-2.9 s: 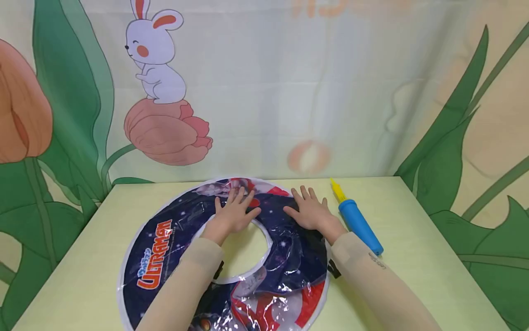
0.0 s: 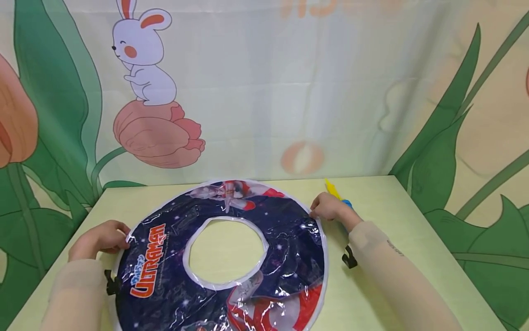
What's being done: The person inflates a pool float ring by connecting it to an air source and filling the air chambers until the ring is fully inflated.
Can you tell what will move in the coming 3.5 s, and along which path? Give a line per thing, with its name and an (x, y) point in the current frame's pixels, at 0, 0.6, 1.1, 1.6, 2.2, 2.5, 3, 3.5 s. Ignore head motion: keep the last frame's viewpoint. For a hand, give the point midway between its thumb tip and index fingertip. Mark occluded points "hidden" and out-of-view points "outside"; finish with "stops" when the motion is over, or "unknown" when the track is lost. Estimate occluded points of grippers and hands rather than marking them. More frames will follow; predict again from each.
inflatable Ultraman pool ring with white back: (227, 292) (225, 292) (224, 291) (221, 287) (220, 275) (220, 271) (220, 261) hidden
left hand: (139, 232) (137, 230) (137, 227) (135, 215) (137, 212) (140, 213) (143, 211) unknown
right hand: (300, 209) (300, 211) (298, 210) (297, 208) (300, 194) stops

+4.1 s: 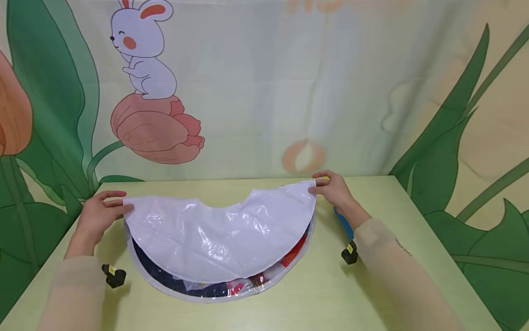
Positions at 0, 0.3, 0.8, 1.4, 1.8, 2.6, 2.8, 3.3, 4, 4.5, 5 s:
inflatable Ultraman pool ring with white back: (222, 237) (222, 241) (224, 247) (225, 253) (224, 255) (225, 244) (225, 243) (225, 244) (226, 244) (226, 236) (221, 233)
left hand: (140, 195) (135, 194) (132, 200) (135, 202) (136, 206) (139, 191) (140, 189) (141, 194) (144, 201) (143, 196) unknown
right hand: (300, 181) (302, 176) (301, 185) (302, 198) (302, 197) (300, 189) (297, 186) (298, 188) (299, 186) (299, 185) (301, 175)

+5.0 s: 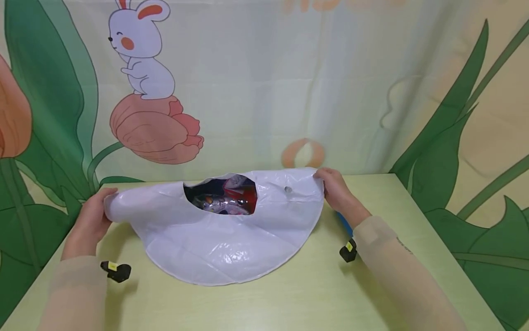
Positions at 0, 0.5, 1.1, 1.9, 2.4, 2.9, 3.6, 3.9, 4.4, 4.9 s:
inflatable Ultraman pool ring with white back: (222, 232) (223, 235) (224, 238) (225, 237) (225, 246) (228, 252) (230, 252) (229, 253) (228, 262) (223, 278)
right hand: (301, 173) (297, 178) (294, 181) (294, 186) (297, 195) (296, 191) (308, 187) (305, 193) (304, 201) (299, 213)

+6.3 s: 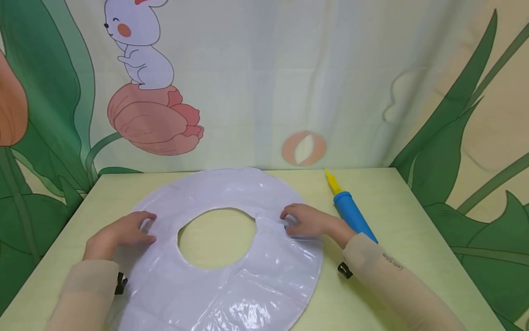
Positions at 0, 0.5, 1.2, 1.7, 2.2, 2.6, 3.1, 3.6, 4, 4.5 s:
inflatable Ultraman pool ring with white back: (220, 279) (226, 278) (226, 278) (226, 278) (233, 278) stops
left hand: (161, 222) (186, 210) (249, 214) (256, 218) (255, 220) (255, 222) (253, 219) (252, 215) (252, 215) (265, 215)

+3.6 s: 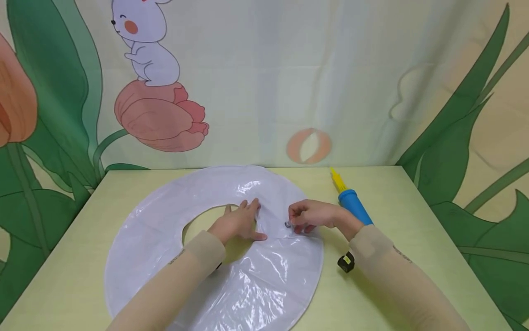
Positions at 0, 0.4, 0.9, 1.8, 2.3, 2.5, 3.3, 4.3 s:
left hand: (257, 212) (257, 212) (270, 212) (279, 218) stops

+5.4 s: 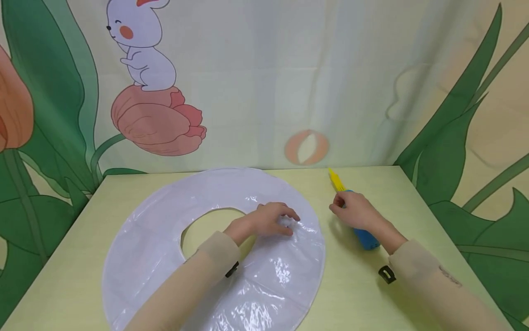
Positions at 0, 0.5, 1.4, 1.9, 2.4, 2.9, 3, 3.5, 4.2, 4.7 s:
inflatable Ultraman pool ring with white back: (245, 276) (243, 276) (239, 274) (226, 275) (217, 275) (211, 273) stops
blue hand pump with yellow nozzle: (359, 227) (352, 215) (353, 212) (344, 205) (340, 202) (326, 205) (322, 209) (307, 222) (306, 226) (312, 225)
left hand: (286, 220) (282, 223) (270, 224) (261, 224) (252, 223) (246, 222) (245, 222) (244, 221) (247, 221) (250, 222)
right hand: (320, 202) (333, 192) (334, 201) (325, 192) (322, 191) (311, 199) (308, 202) (301, 214) (300, 218) (305, 218)

